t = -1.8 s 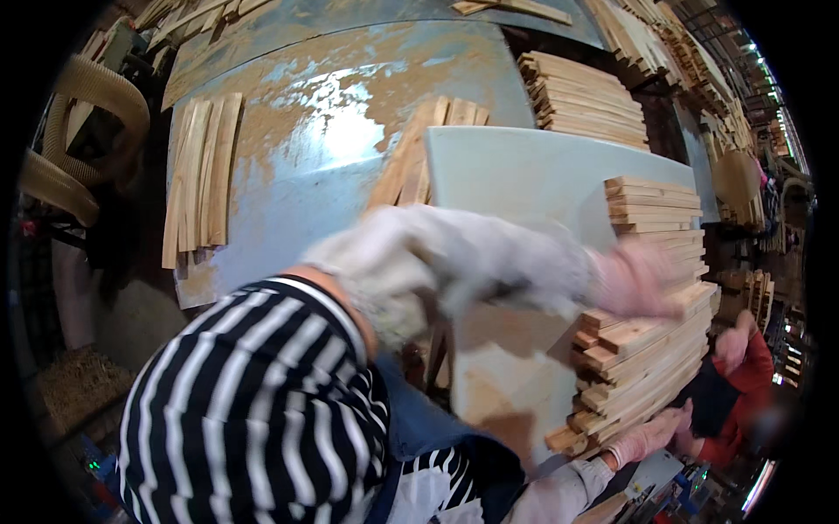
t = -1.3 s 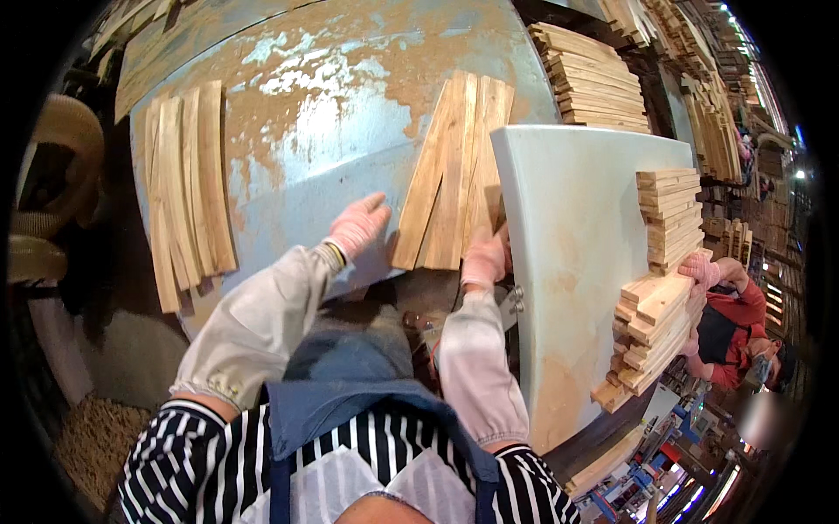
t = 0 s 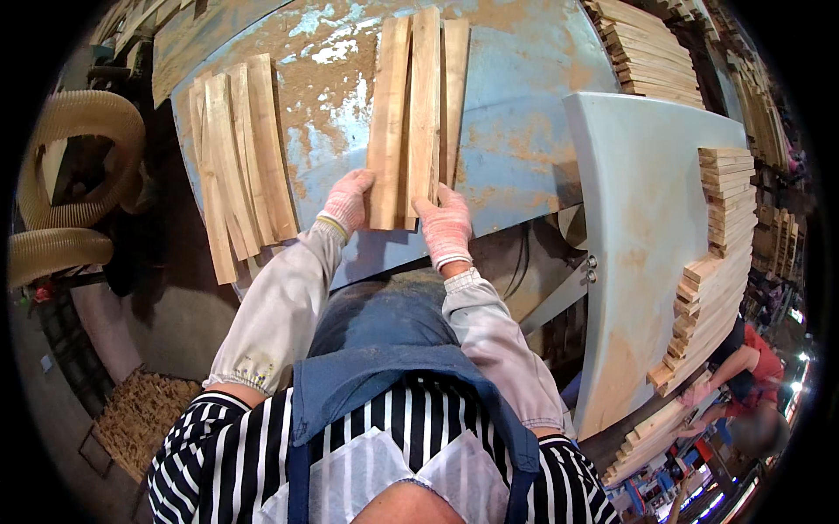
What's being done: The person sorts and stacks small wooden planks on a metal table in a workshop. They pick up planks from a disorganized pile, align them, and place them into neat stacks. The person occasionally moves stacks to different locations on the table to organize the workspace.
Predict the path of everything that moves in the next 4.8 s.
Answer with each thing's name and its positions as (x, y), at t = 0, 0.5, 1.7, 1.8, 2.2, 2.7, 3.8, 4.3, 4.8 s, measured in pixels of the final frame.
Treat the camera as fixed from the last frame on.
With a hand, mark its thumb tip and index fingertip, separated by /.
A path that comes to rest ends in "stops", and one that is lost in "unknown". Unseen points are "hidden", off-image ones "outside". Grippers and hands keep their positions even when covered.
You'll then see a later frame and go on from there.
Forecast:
pair of wooden planks: (388, 124) (343, 131) (301, 157) (298, 162) (294, 168) (294, 161) (405, 142) (412, 137) (427, 136)
light wooden plank: (425, 111) (412, 126) (410, 117) (415, 119) (375, 114) stops
light wooden plank: (452, 111) (445, 119) (448, 115) (448, 115) (439, 124) (471, 132) (518, 166) (484, 141) (462, 147)
left hand: (371, 170)/(376, 171) (353, 226)/(342, 211) (323, 216)/(334, 217) (322, 221)/(325, 219) (321, 235)/(318, 228) (312, 236)/(311, 229) (396, 227)/(387, 221) (397, 226)/(388, 209) (420, 230)/(398, 198)
right hand: (417, 201)/(435, 187) (405, 216)/(423, 197) (413, 203)/(410, 188) (425, 202)/(425, 186) (409, 180)/(456, 166) (445, 181)/(446, 163) (501, 211)/(470, 196) (459, 232)/(476, 213) (446, 240)/(458, 222)

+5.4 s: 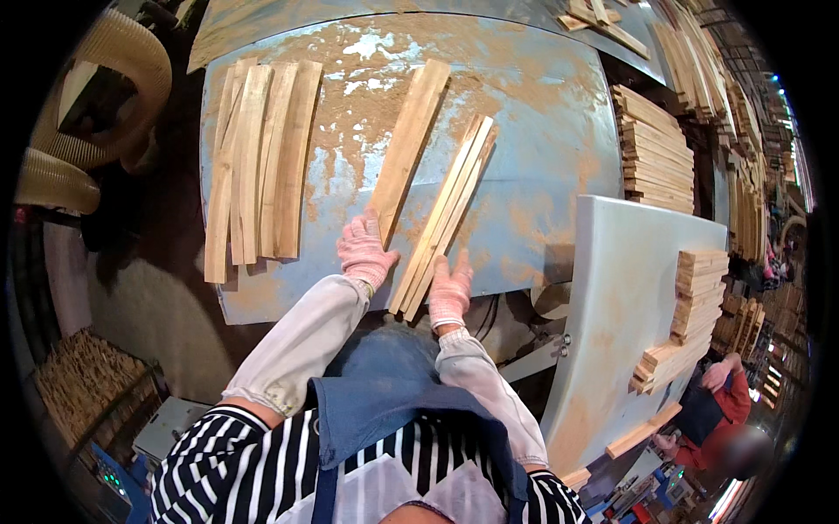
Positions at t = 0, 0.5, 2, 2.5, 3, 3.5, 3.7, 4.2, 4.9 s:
pair of wooden planks: (442, 210) (442, 210) (442, 210) (450, 212) (438, 211) (443, 214) (452, 205) (509, 241) (630, 338)
wooden plank with dark edge: (404, 155) (357, 167) (316, 194) (346, 206) stops
light wooden plank: (409, 152) (383, 167) (460, 184) (475, 218) (458, 211) (465, 219) (473, 208) (533, 246) (636, 338)
light wooden plank: (456, 220) (451, 217) (451, 217) (462, 220) (448, 217) (454, 223) (464, 210) (526, 251) (637, 346)
left hand: (395, 256)/(366, 208) (352, 234)/(364, 228) (314, 272)/(294, 249) (419, 300)/(407, 256) (401, 279)/(401, 250) (399, 293)/(402, 264) (398, 305)/(409, 280) (308, 241)/(307, 219) (320, 201)/(323, 179)
right hand: (441, 258)/(464, 254) (372, 224)/(389, 203) (429, 255)/(442, 230) (447, 261)/(452, 250) (443, 255)/(445, 249) (440, 271)/(456, 256) (410, 260)/(465, 247) (473, 312)/(525, 280) (574, 388)/(616, 377)

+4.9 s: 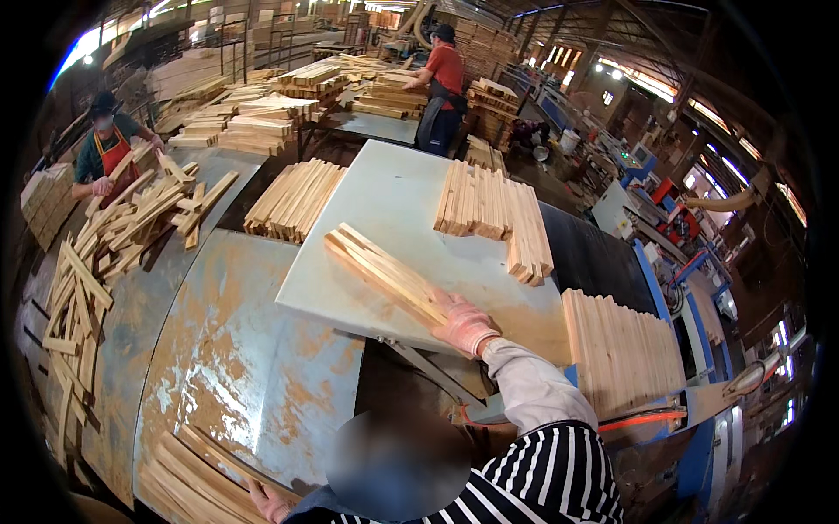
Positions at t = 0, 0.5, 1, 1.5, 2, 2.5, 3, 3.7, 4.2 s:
pair of wooden planks: (388, 282) (375, 253) (361, 236) (369, 251) (349, 221) (329, 224) (342, 197) (411, 165) (430, 178)
light wooden plank: (400, 270) (390, 244) (374, 226) (383, 243) (361, 213) (342, 216) (356, 187) (423, 158) (439, 168)
light wooden plank: (395, 275) (383, 247) (368, 229) (377, 245) (355, 215) (336, 218) (350, 191) (417, 161) (435, 173)
left hand: (261, 482)/(247, 474) (263, 451)/(251, 442) (276, 443)/(263, 435) (258, 432)/(245, 423) (266, 421)/(255, 412) (269, 426)/(257, 417) (271, 424)/(259, 414) (272, 438)/(258, 429) (281, 445)/(269, 438)
right hand: (436, 331)/(438, 287) (399, 290)/(412, 255) (389, 281)/(402, 245) (390, 286)/(402, 252) (361, 249)/(378, 227) (348, 258)/(362, 228) (352, 223)/(370, 203) (410, 178)/(422, 173) (434, 187)/(445, 168)

